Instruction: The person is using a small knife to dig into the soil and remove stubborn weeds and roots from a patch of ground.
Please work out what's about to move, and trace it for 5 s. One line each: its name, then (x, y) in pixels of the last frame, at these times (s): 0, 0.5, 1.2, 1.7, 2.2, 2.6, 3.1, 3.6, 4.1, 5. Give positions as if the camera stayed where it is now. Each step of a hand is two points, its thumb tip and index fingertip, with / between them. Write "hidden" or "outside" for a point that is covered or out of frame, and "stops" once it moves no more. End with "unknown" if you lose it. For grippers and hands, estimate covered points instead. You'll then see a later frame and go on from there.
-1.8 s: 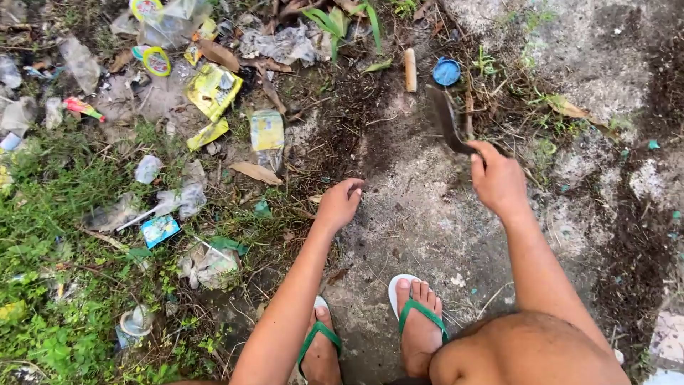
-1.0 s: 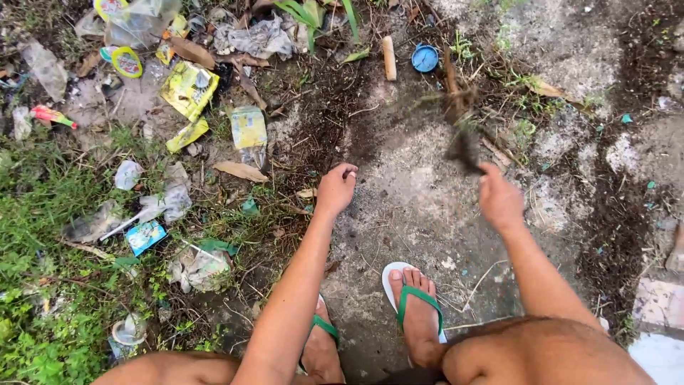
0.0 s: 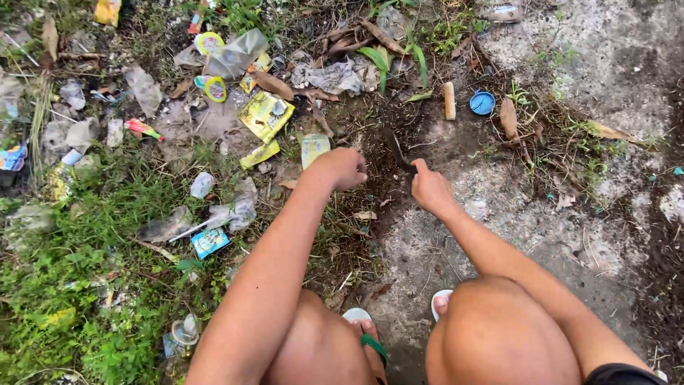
curved knife: (403, 155) (505, 143) (540, 138) (503, 148) (453, 169) (378, 188) (417, 175) (409, 215) (474, 229) (404, 243)
tan cylindrical stick: (450, 101) (458, 101) (524, 108) (514, 107) stops
blue plastic lid: (482, 103) (482, 103) (540, 111) (550, 114) stops
dry brown leaf: (509, 118) (509, 118) (565, 129) (554, 131) stops
left hand: (363, 179)/(363, 177) (393, 160)/(388, 166) (406, 155)/(402, 156) (409, 158)/(405, 159) (394, 152)/(387, 149) (339, 194)/(332, 194) (342, 252)/(342, 247) (369, 240)/(371, 238) (379, 269)/(383, 242) (344, 267)/(344, 249)
right hand: (413, 179)/(410, 168) (501, 183)/(501, 165) (543, 177)/(545, 160) (509, 184)/(505, 166) (479, 200)/(470, 185) (407, 208)/(393, 196) (441, 203)/(430, 187) (438, 238)/(429, 224) (507, 266)/(498, 245) (432, 265)/(422, 254)

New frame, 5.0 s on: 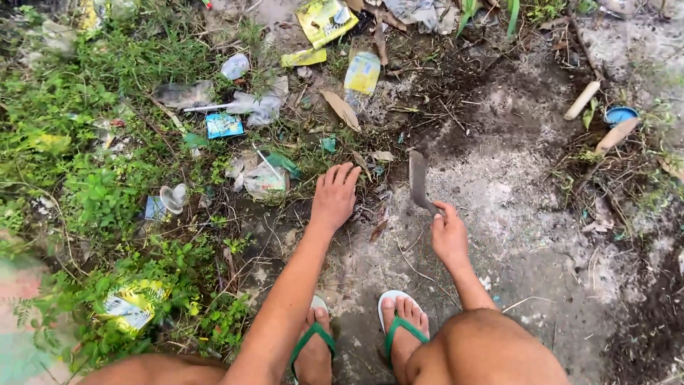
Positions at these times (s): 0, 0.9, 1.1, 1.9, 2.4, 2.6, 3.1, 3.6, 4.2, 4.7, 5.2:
curved knife: (419, 187) (410, 189) (410, 190) (400, 189) (420, 176) (427, 183) (428, 187) (411, 192) (389, 197) (396, 185) (393, 189)
left hand: (351, 188)/(358, 170) (389, 182)/(379, 160) (391, 169)/(391, 152) (385, 173)/(384, 182) (371, 182)/(372, 189) (370, 170)/(371, 175) (361, 154)/(364, 159) (406, 197)/(400, 170) (351, 178)/(350, 170) (374, 187)/(382, 183) (363, 190)/(363, 186)
right hand: (438, 216)/(431, 204) (434, 216)/(424, 206) (435, 217)/(424, 206) (412, 220)/(408, 208) (429, 211)/(426, 198) (441, 218)/(438, 203) (444, 224)/(441, 208) (427, 224)/(424, 210) (408, 229)/(402, 214) (418, 212)/(411, 201) (428, 167)/(433, 171)

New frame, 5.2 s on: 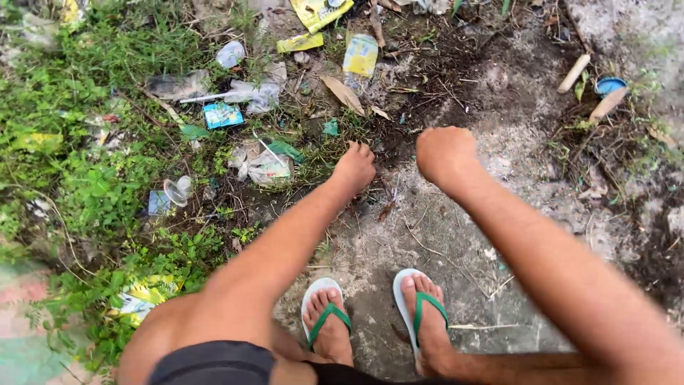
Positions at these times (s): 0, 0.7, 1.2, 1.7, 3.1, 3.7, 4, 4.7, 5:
curved knife: (395, 171) (392, 176) (368, 189) (380, 178) (370, 180) (374, 173) (385, 182) (371, 170) (368, 172)
left hand: (365, 174)/(364, 171) (353, 193)/(367, 170) (344, 172)/(359, 162) (341, 173)/(356, 163) (359, 166)/(351, 164) (355, 166)/(351, 164) stops
right hand: (430, 145)/(434, 150) (395, 209)/(396, 194) (367, 225)/(371, 210) (374, 214)/(377, 200) (362, 213)/(365, 201) (364, 204)/(367, 192) (376, 215)/(378, 200) (359, 203)/(361, 191) (355, 204)/(359, 194)

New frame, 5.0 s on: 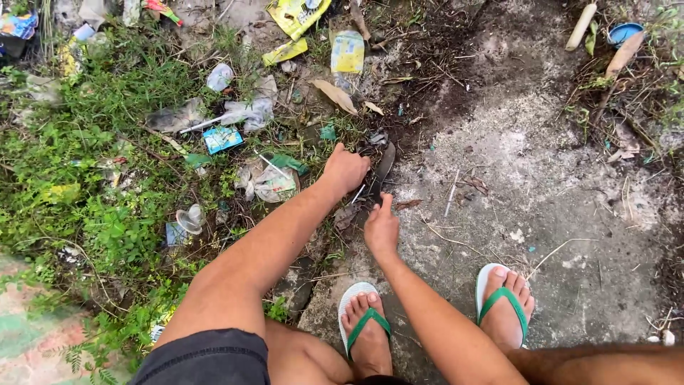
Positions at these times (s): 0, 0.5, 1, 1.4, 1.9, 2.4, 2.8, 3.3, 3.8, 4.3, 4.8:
curved knife: (382, 174) (382, 175) (400, 156) (378, 181) (388, 161) (391, 178) (397, 172) (381, 157) (395, 169) (404, 189) (395, 187)
clump of weeds: hidden hidden hidden hidden hidden hidden hidden hidden (335, 142) (338, 172) (350, 170)
left hand: (363, 170)/(362, 168) (369, 174)/(362, 174) (358, 175)/(353, 175) (361, 176)/(356, 176) (358, 186)/(352, 185) (360, 145)/(364, 110) (339, 162)/(335, 168) (319, 164)/(315, 172) (375, 190)/(364, 152) (350, 159)/(350, 152) (374, 190)/(376, 167)
right hand: (373, 208)/(375, 198) (371, 210)/(373, 199) (393, 193)/(395, 181) (371, 217)/(373, 204) (385, 191)/(386, 180) (390, 211)/(391, 196) (399, 204)/(399, 190) (390, 188)/(388, 174) (399, 205)/(398, 190) (399, 223)/(401, 206) (400, 220)/(398, 203)

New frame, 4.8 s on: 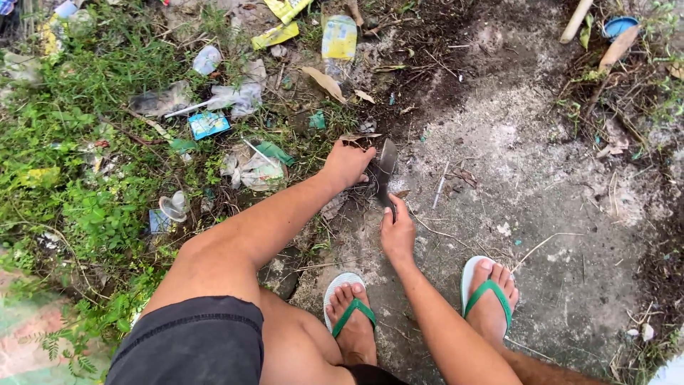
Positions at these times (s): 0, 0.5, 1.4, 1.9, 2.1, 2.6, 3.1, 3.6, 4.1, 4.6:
curved knife: (385, 176) (398, 177) (366, 181) (364, 174) (370, 172) (462, 152) (447, 147) (437, 157) (428, 163) (428, 163)
clump of weeds: (340, 158) (347, 155) (330, 169) (317, 179) (309, 162) (399, 136) (373, 115) stops
left hand: (365, 179)/(367, 157) (376, 171)/(365, 153) (350, 171)/(343, 172) (330, 141)/(329, 145) (314, 123)/(310, 122) (428, 103)/(420, 98) (306, 145)/(297, 125) (324, 139)/(323, 139) (361, 110)/(364, 106) (337, 130)/(330, 122)
right hand: (389, 210)/(388, 193) (398, 212)/(398, 196) (362, 215)/(364, 198) (360, 205)/(360, 191) (373, 203)/(373, 190) (444, 184)/(451, 171) (438, 177)/(444, 160) (424, 196)/(436, 175) (409, 171)/(423, 152) (444, 122)/(438, 99)

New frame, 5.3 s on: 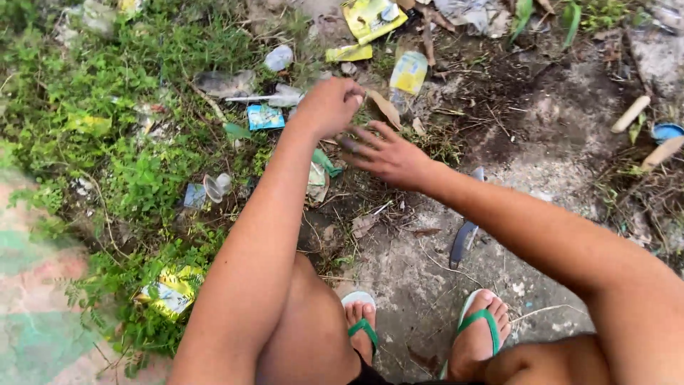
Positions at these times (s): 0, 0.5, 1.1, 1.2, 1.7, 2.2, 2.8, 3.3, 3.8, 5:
clump of weeds: (427, 144) (402, 155) (548, 148) (538, 165) (556, 175) stops
long green plastic scrap: (326, 163) (326, 163) (326, 163) (326, 163) (326, 163) (460, 158) (484, 182) (513, 174) (656, 132) (656, 132)
small teal plastic scrap: (391, 155) (391, 155) (391, 155) (391, 155) (391, 155) (516, 178) (550, 155) stops
left hand: (359, 99)/(361, 96) (403, 119)/(404, 117) (393, 134)/(390, 140) (397, 138)/(396, 138) (380, 152)/(378, 150) (404, 152)/(401, 151) (452, 152)/(446, 148) (476, 152)/(467, 145) (503, 167)/(493, 165) (496, 153)/(484, 149)
right hand: (373, 166)/(343, 158) (409, 181)/(416, 176) (631, 160)/(643, 185) (608, 188)/(606, 165) (414, 173)/(418, 143) (548, 164)/(561, 180) (478, 178)/(479, 143) (515, 192)/(516, 181) (569, 182)/(548, 166) (606, 195)/(605, 184)

